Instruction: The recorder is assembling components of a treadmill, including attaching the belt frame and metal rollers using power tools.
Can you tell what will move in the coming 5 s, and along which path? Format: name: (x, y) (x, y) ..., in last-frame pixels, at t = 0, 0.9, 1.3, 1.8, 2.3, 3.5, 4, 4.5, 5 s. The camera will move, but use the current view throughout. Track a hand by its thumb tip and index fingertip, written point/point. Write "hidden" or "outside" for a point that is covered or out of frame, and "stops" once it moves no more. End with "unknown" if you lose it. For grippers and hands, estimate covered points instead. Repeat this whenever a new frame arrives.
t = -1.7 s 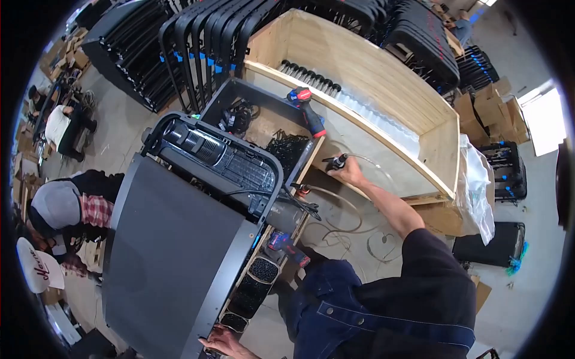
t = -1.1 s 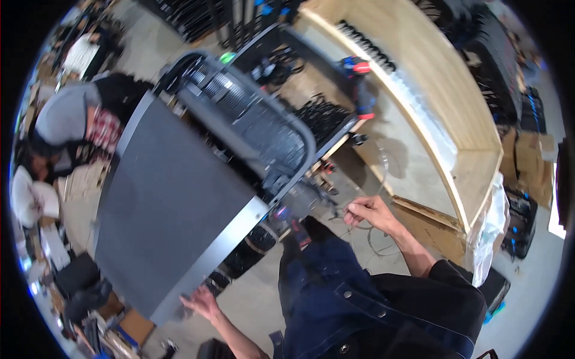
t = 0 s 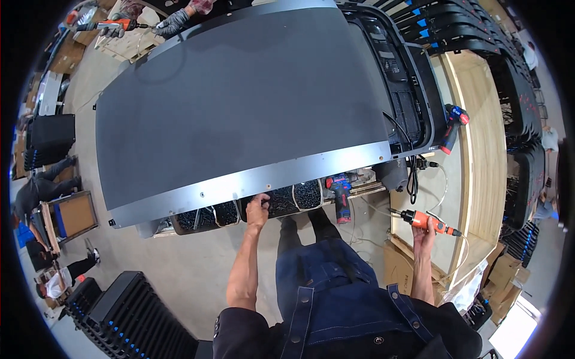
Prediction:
orange pneumatic screwdriver: (424, 221) (435, 283) (391, 265) (440, 210) (457, 146) (426, 118) (432, 133) (428, 168) (384, 185)
handful of small screws: (264, 202) (274, 220) (298, 241) (340, 214) (381, 167) (361, 201) (349, 204) (333, 210) (289, 213)
left hand: (265, 204)/(265, 197) (271, 217)/(277, 211) (295, 239)/(302, 235) (341, 212)/(342, 210) (371, 156)/(379, 162) (359, 198)/(364, 192) (347, 202)/(348, 193) (329, 210)/(332, 202) (284, 212)/(292, 206)
right hand: (432, 219)/(427, 216) (449, 273)/(453, 250) (397, 249)/(404, 223) (433, 201)/(438, 181) (429, 146)/(436, 123) (397, 132)/(401, 116) (409, 140)/(412, 117) (421, 162)/(419, 136) (379, 173)/(384, 145)

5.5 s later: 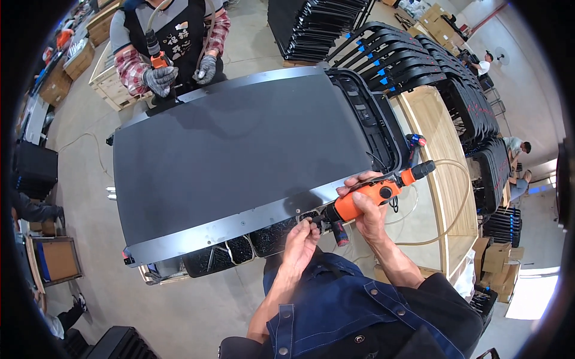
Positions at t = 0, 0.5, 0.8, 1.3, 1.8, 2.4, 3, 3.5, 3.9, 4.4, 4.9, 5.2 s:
orange pneumatic screwdriver: (369, 196) (327, 190) (321, 191) (347, 193) (313, 205) (198, 240) (201, 238) (209, 235) (151, 256) (107, 274) (117, 273) (212, 271)
handful of small screws: (308, 224) (309, 231) (303, 248) (284, 240) (264, 243) (225, 250) (219, 267) (204, 265) (177, 263) hidden hidden hidden
left hand: (303, 220)/(310, 219) (301, 228)/(311, 226) (301, 239)/(314, 241) (277, 240)/(281, 234) (255, 243)/(259, 239) (215, 239)/(225, 244) (215, 268)/(221, 261) (196, 266)/(201, 262) (169, 263)/(174, 259) (162, 264)/(171, 266) (179, 271)/(189, 273) (203, 271)/(216, 272)
right hand: (357, 194)/(362, 175) (301, 204)/(307, 184) (299, 203)/(300, 183) (337, 195)/(336, 172) (303, 203)/(305, 180) (193, 242)/(189, 221) (201, 242)/(196, 217) (208, 235)/(208, 208) (154, 257)/(153, 232) (119, 275)/(108, 266) (127, 277)/(113, 264) (211, 269)/(222, 254)

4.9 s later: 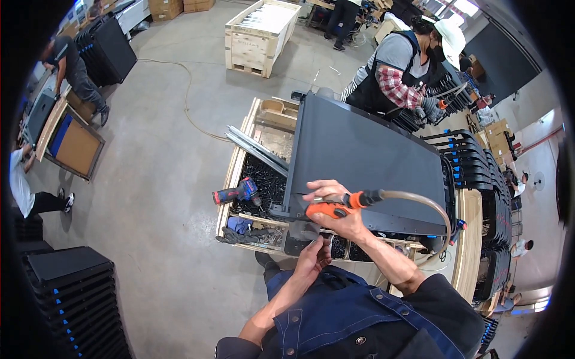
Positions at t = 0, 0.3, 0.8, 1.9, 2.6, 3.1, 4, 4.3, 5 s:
orange pneumatic screwdriver: (336, 206) (399, 239) (436, 268) (456, 258) hidden hidden hidden hidden hidden
metal roller with black pulley: hidden hidden hidden (475, 254) (435, 243) (446, 246) (500, 233) (470, 240) (472, 234)
black rubber drive belt loop: hidden hidden hidden hidden hidden hidden hidden (423, 199) (470, 229)
left hand: (319, 238)/(327, 243) (330, 247)/(336, 253) (370, 244)/(371, 249) (451, 265)/(449, 267) (458, 250)/(459, 248) (458, 249)/(459, 247) (491, 233)/(484, 230) (462, 246)/(453, 241) (463, 236)/(454, 231)
right hand: (314, 217)/(318, 196) (381, 241)/(392, 233) (425, 267)/(429, 268) (450, 274)/(444, 270) (428, 242)/(423, 248) (440, 246)/(437, 248) (453, 229)/(450, 228) (421, 203)/(419, 201) (471, 223)/(467, 223)

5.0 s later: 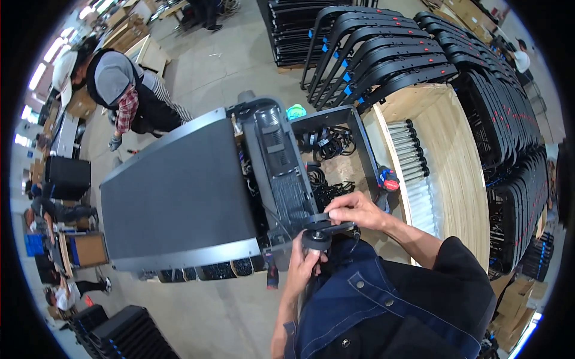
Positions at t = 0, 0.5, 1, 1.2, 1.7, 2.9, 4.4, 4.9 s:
metal roller with black pulley: (314, 251) (301, 292) (210, 256) (194, 149) (191, 111) (220, 174) hidden hidden
black rubber drive belt loop: (337, 227) (310, 266) (278, 188) (268, 105) (247, 77) (210, 116) hidden hidden
left hand: (316, 247)/(308, 232) (309, 279)/(295, 257) (279, 194)/(263, 180) (237, 135)/(234, 133) (215, 131)/(203, 125) (262, 259)/(260, 261) (264, 241)/(267, 247) (255, 250)/(255, 250)
right hand: (332, 213)/(326, 215) (319, 282)/(324, 274) (272, 203)/(273, 172) (254, 108)/(270, 105) (233, 77)/(249, 86) (212, 110)/(229, 111) (332, 199)/(336, 198) (338, 200)/(339, 200)

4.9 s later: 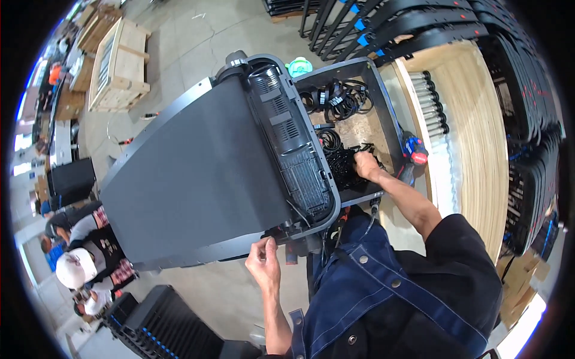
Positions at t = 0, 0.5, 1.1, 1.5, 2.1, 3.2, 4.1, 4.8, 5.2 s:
blue and red cordless drill: (412, 157) (412, 157) (412, 157) (412, 157) (414, 168) (385, 213) (382, 198) (406, 156) (407, 163)
black bolt: (358, 160) (309, 214) (294, 217) (291, 220) hidden (292, 226) (285, 229) hidden hidden
left hand: (270, 242)/(269, 241) (283, 222)/(290, 220) (279, 230)/(282, 224) (282, 228)/(281, 221) (283, 230)/(284, 224) (280, 231)/(283, 224) (233, 216)/(221, 204) (226, 233)/(212, 224) (234, 229)/(218, 222)
right hand: (354, 164)/(354, 163) (319, 224)/(322, 220) (307, 225)/(308, 224) (303, 236)/(302, 227) (404, 176)/(415, 166) (378, 234)/(375, 219) (378, 220)/(370, 205) (397, 161)/(404, 153) (395, 196)/(407, 184)

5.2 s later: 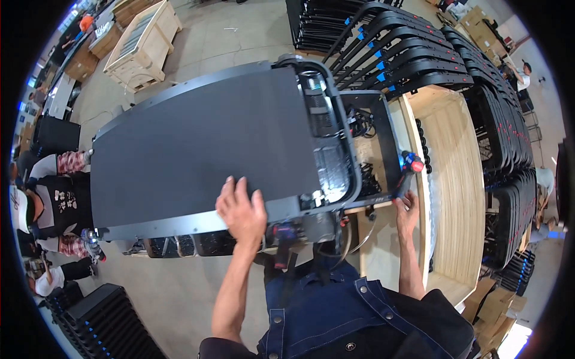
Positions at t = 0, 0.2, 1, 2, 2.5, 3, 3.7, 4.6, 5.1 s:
treadmill deck with black running belt: (220, 148) (220, 148) (220, 148) (220, 148) (220, 148) (220, 148) (200, 143) (201, 182) (231, 113)
left hand: (257, 194)/(242, 181) (232, 203)/(224, 188) (169, 208)/(161, 197) (169, 221)/(157, 205) (49, 298)/(53, 303) (64, 293)/(62, 284) (157, 225)/(152, 212) (66, 257)/(42, 240) (102, 62)/(101, 71)
right hand: (399, 200)/(408, 192) (330, 234)/(330, 225) (288, 248)/(285, 242) (247, 202)/(239, 205) (247, 201)/(242, 204) (255, 196)/(248, 197) (268, 186)/(259, 184) (237, 249)/(218, 252) (243, 205)/(239, 205)

